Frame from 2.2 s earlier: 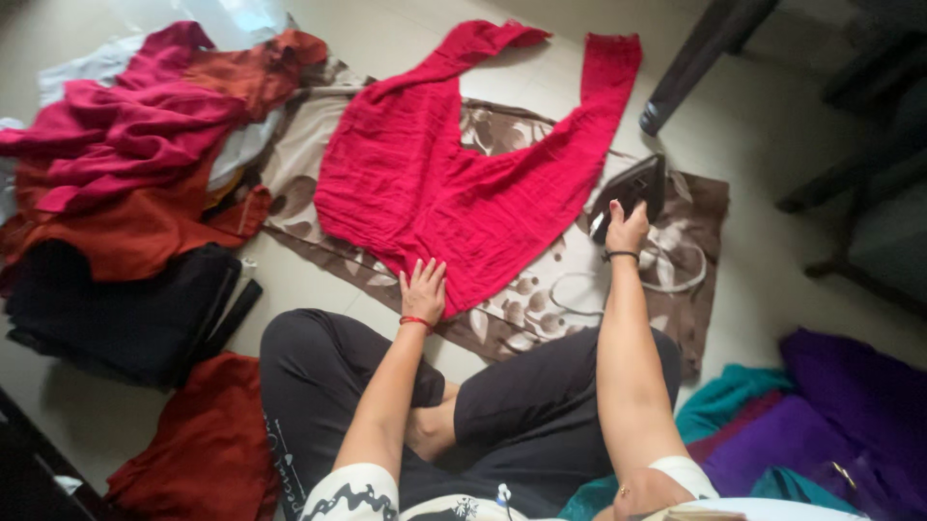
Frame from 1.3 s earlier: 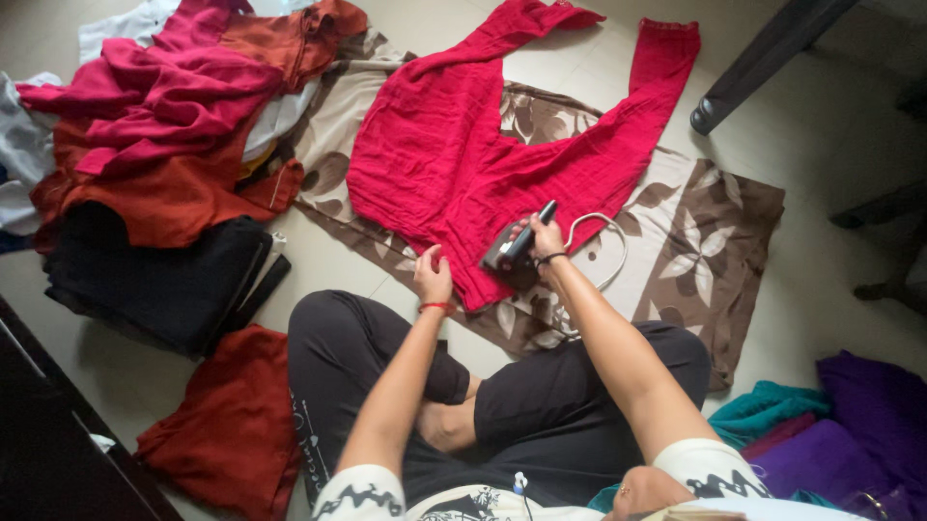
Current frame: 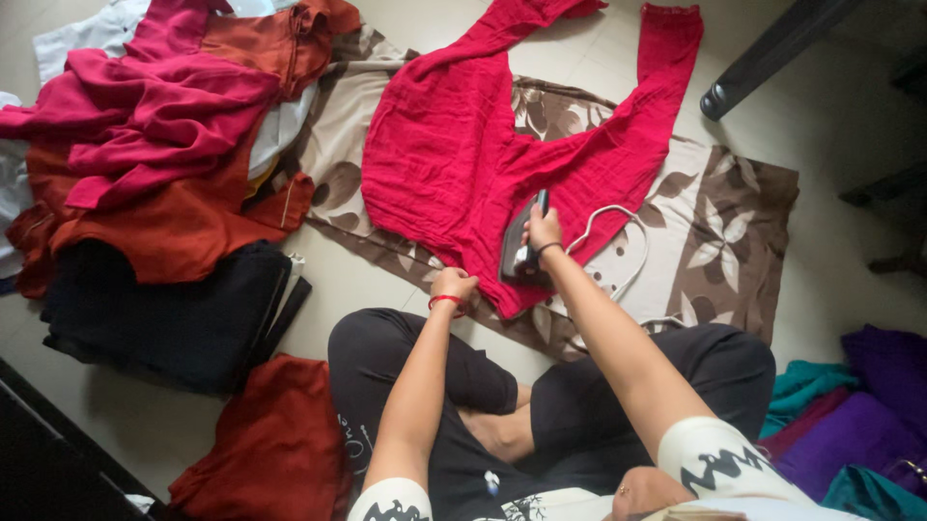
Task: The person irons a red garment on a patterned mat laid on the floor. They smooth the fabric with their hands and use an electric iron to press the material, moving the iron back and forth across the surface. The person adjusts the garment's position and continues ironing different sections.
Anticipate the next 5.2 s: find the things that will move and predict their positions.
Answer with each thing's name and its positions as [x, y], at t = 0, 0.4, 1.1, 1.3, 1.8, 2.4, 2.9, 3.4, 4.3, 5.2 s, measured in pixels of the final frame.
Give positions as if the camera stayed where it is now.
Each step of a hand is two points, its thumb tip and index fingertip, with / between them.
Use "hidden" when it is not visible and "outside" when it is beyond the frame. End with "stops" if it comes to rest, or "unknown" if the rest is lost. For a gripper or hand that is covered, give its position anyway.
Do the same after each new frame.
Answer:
black electric iron: [526, 242] [523, 260] [512, 254] [516, 272] [511, 273] [522, 278] [524, 288] [509, 291] [465, 271] [482, 282]
left hand: [477, 279]/[469, 282] [477, 278]/[468, 279] [458, 250]/[454, 250] [453, 247]/[454, 248] [449, 244]/[447, 250] [437, 247]/[438, 248] [437, 252]/[434, 250] [429, 245]/[426, 243] [373, 225]/[373, 223] [376, 209]/[379, 213]
right hand: [535, 204]/[536, 213] [526, 227]/[527, 237] [504, 222]/[511, 233] [503, 246]/[514, 258] [493, 251]/[505, 260] [505, 277]/[508, 264] [510, 298]/[516, 285] [488, 291]/[491, 275] [446, 247]/[465, 251] [464, 259]/[482, 271]

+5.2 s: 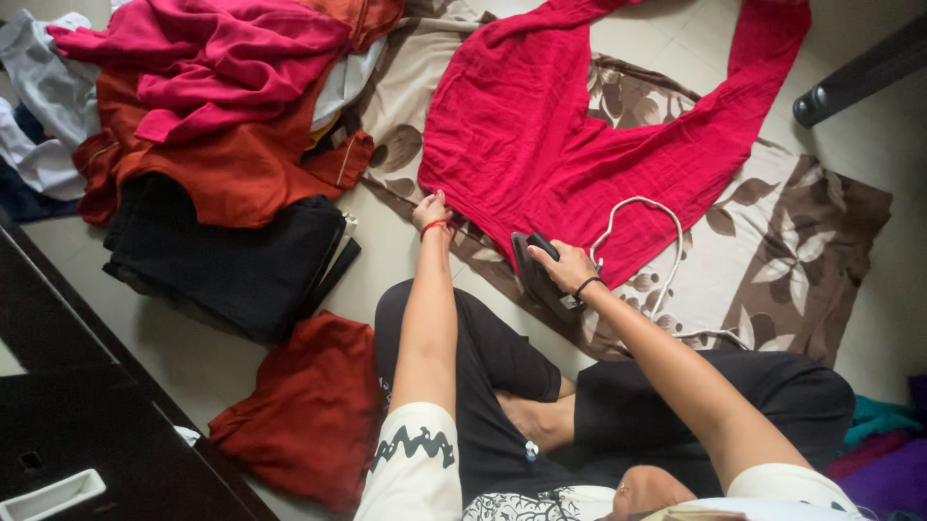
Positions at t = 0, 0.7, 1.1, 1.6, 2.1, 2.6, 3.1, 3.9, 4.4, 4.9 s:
black electric iron: [546, 275] [504, 245] [487, 226] [464, 204] [438, 187] [510, 239] [546, 274] [453, 183] [452, 178] [546, 275]
left hand: [441, 181]/[442, 185] [429, 174]/[425, 172] [408, 161]/[413, 160] [392, 165]/[393, 174] [381, 160]/[381, 160] [412, 175]/[409, 175] [424, 179]/[425, 176] [394, 175]/[394, 174] [397, 172]/[396, 169] [404, 167]/[402, 166]
right hand: [532, 249]/[547, 264] [487, 220]/[503, 225] [467, 202]/[483, 208] [442, 181]/[464, 190] [413, 164]/[436, 177] [490, 213]/[506, 223] [530, 251]/[546, 262] [428, 155]/[450, 169] [426, 152]/[447, 168] [528, 254]/[544, 265]

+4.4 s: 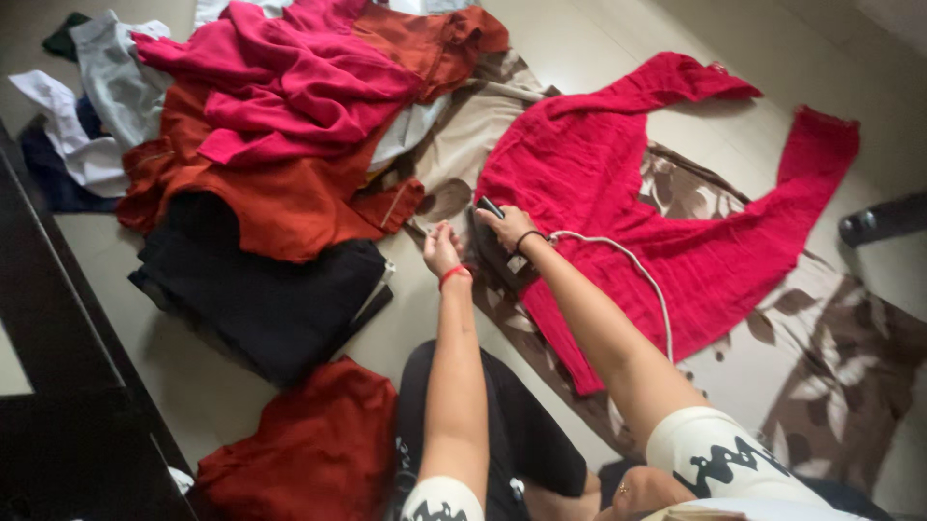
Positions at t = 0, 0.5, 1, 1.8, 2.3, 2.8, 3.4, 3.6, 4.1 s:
black electric iron: [498, 240] [580, 353] [552, 324] [512, 271] [486, 228] [508, 269] [485, 228] [487, 224] [555, 321]
left hand: [446, 224]/[444, 222] [453, 222]/[451, 220] [466, 221]/[467, 222] [453, 221]/[450, 224] [437, 211]/[437, 213] [432, 207]/[432, 207] [431, 207]/[433, 207] [432, 208]/[432, 207] [458, 215]/[458, 215]
right hand: [479, 212]/[495, 229] [566, 329]/[578, 342] [542, 297]/[556, 308] [498, 242]/[514, 257] [470, 200]/[486, 217] [492, 240]/[509, 254] [471, 202]/[487, 218] [469, 197]/[486, 213] [542, 293]/[552, 304]

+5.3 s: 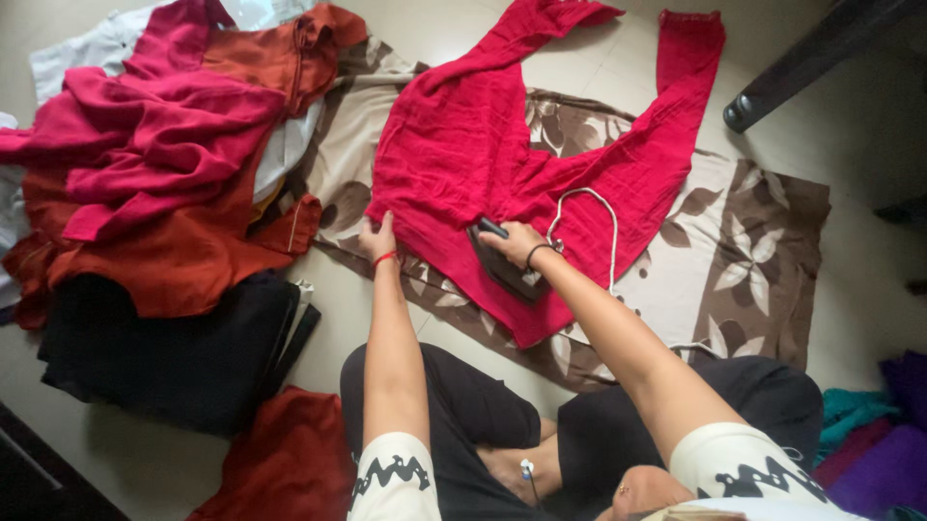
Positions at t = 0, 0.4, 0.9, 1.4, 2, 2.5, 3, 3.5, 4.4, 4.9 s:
black electric iron: [504, 258] [539, 302] [515, 275] [532, 255] [541, 280] [528, 253] [546, 172] [510, 231] [506, 203] [506, 201]
red pants with lace cuffs: [521, 185] [524, 184] [522, 189] [522, 189] [520, 188] [498, 182] [503, 176] stops
left hand: [389, 205]/[377, 207] [366, 235]/[354, 238] [439, 247]/[440, 226] [442, 254]/[439, 229] [508, 175]/[519, 158] [488, 147]/[493, 139] [447, 246]/[449, 227] [455, 236]/[458, 211] [444, 235]/[445, 217] [443, 241]/[443, 217]
right hand: [483, 237]/[500, 246] [516, 290]/[534, 293] [491, 252]/[508, 254] [510, 227]/[524, 238] [532, 241]/[535, 258] [537, 213]/[535, 222] [568, 128]/[561, 144] [524, 188]/[521, 203] [518, 158]/[517, 175] [516, 158]/[517, 175]

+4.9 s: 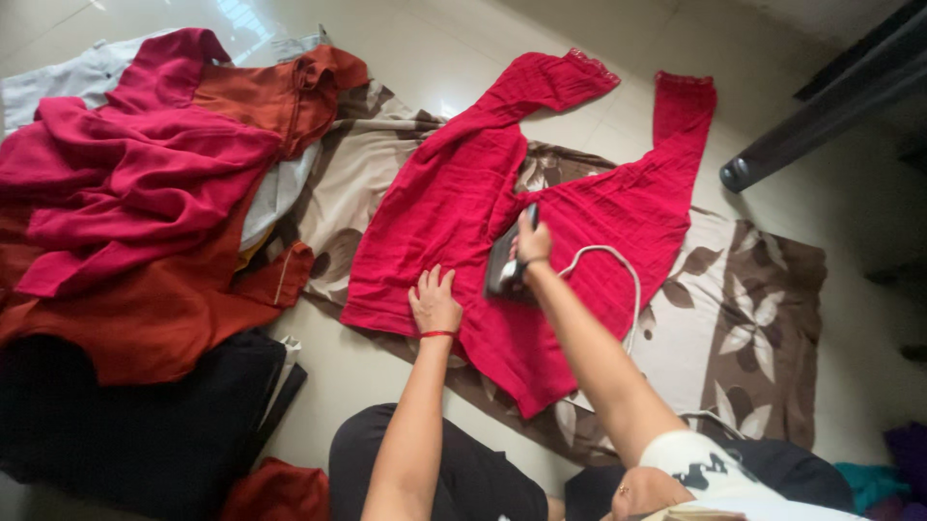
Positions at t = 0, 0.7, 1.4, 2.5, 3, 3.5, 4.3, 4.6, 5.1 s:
black electric iron: [513, 255] [526, 255] [552, 311] [573, 344] [613, 290] [638, 275] [569, 336] [566, 313] [597, 284]
left hand: [448, 296]/[449, 271] [464, 293]/[468, 272] [514, 332]/[517, 301] [498, 339]/[509, 314] [514, 345]/[527, 326] [523, 344]/[531, 326] [519, 347]/[528, 324] [524, 347]/[528, 324] [513, 326]/[511, 307]
right hand: [523, 213]/[523, 229] [529, 210]/[535, 224] [552, 273]/[559, 286] [592, 305]/[584, 319] [650, 258]/[635, 270] [674, 242]/[661, 256] [576, 306]/[593, 308] [566, 290]/[587, 286] [591, 260]/[614, 248]

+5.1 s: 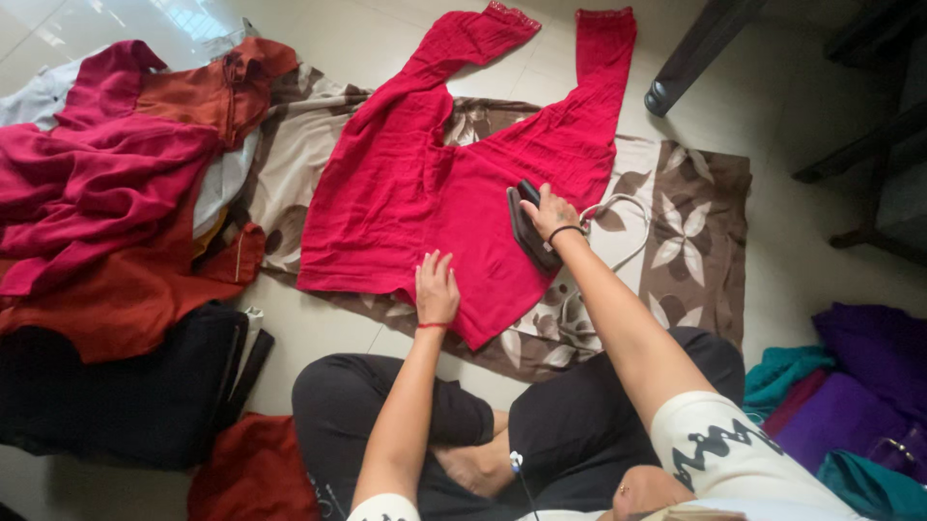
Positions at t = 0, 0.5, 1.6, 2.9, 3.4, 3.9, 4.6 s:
black electric iron: [533, 226] [494, 289] [584, 196] [564, 161] [545, 202] [532, 158] [505, 189]
left hand: [452, 273]/[448, 255] [441, 263]/[437, 248] [485, 276]/[466, 246] [475, 273]/[457, 246] stops
right hand: [522, 203]/[545, 189] [480, 270]/[497, 253] [579, 168]/[600, 163] [554, 137]/[573, 133] [543, 166]/[551, 177] [529, 119]/[533, 128] [501, 156]/[510, 164]

